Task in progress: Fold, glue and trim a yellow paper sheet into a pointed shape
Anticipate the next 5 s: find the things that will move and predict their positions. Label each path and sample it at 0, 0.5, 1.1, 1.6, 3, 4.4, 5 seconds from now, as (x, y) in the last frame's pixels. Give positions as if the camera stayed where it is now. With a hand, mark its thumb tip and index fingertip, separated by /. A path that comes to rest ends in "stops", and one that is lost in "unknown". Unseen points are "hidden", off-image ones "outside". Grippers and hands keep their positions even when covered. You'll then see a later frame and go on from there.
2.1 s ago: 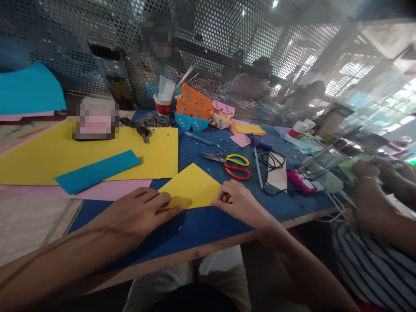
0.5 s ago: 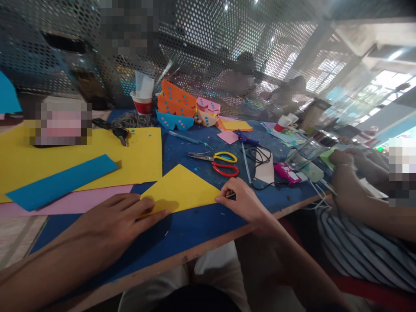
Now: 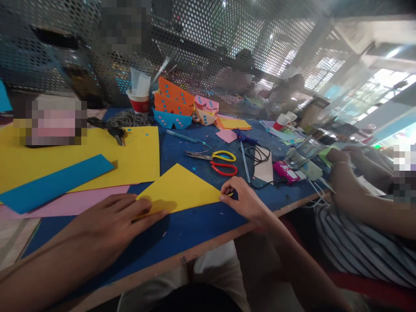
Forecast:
left hand: (129, 221)/(168, 213) (131, 220)/(169, 213) (140, 217)/(166, 212) (139, 209)/(142, 217) (122, 212)/(122, 215) (113, 225)/(128, 229) (131, 250)/(159, 220)
right hand: (219, 197)/(221, 195) (228, 193)/(222, 195) (190, 204)/(195, 205) stops

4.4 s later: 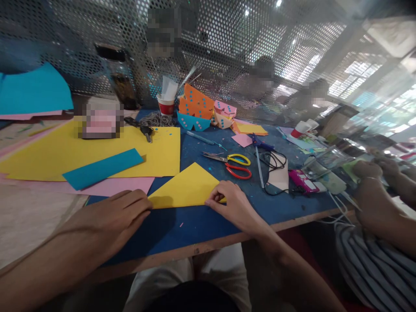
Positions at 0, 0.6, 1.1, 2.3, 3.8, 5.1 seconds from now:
left hand: (139, 210)/(149, 216) (151, 235)/(175, 212) unknown
right hand: (206, 202)/(211, 204) (205, 201)/(212, 203) (205, 201)/(212, 203) (205, 201)/(210, 202) (230, 202)/(227, 198) (224, 198)/(228, 200)

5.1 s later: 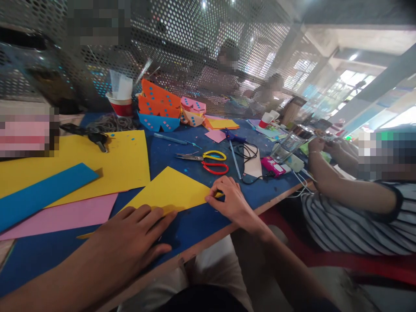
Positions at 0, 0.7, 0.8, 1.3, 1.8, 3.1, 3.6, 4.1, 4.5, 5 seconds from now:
left hand: (166, 239)/(176, 217) (167, 241)/(175, 216) (168, 240)/(175, 216) (166, 238)/(177, 215) (167, 236)/(174, 218) (136, 250)/(150, 231) (105, 258)/(121, 236) (76, 264)/(98, 244) (148, 215)/(150, 220) (148, 217)/(151, 220)
right hand: (205, 198)/(209, 198) (214, 196)/(218, 196) (216, 195)/(219, 195) (223, 195)/(221, 190) (226, 189)/(219, 191) (198, 209)/(187, 214) (198, 209)/(187, 214) (198, 208)/(188, 213) (189, 208)/(189, 210) (185, 208)/(188, 208)

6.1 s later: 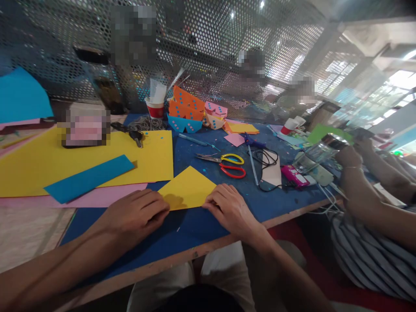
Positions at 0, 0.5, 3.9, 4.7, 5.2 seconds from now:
left hand: (166, 207)/(168, 212) (164, 206)/(163, 210) (152, 205)/(139, 210) unknown
right hand: (201, 203)/(205, 206) (200, 199)/(210, 204) (224, 196)/(230, 201) (227, 195)/(232, 200) (228, 196)/(234, 200)

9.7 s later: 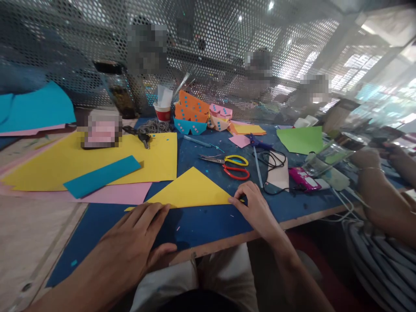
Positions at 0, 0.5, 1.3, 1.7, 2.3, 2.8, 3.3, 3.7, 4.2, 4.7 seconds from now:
left hand: (173, 242)/(172, 210) (178, 238)/(176, 210) (186, 237)/(187, 211) (195, 243)/(188, 210) (199, 241)/(195, 208) (198, 240)/(198, 209) (202, 236)/(203, 207) stops
right hand: (231, 196)/(236, 201) (232, 197)/(236, 201) (232, 197)/(236, 200) (233, 197)/(236, 201) (232, 197)/(235, 201) (232, 197)/(235, 201) (231, 196)/(235, 201) (229, 195)/(232, 198) (212, 202)/(209, 199) (218, 203)/(215, 198)

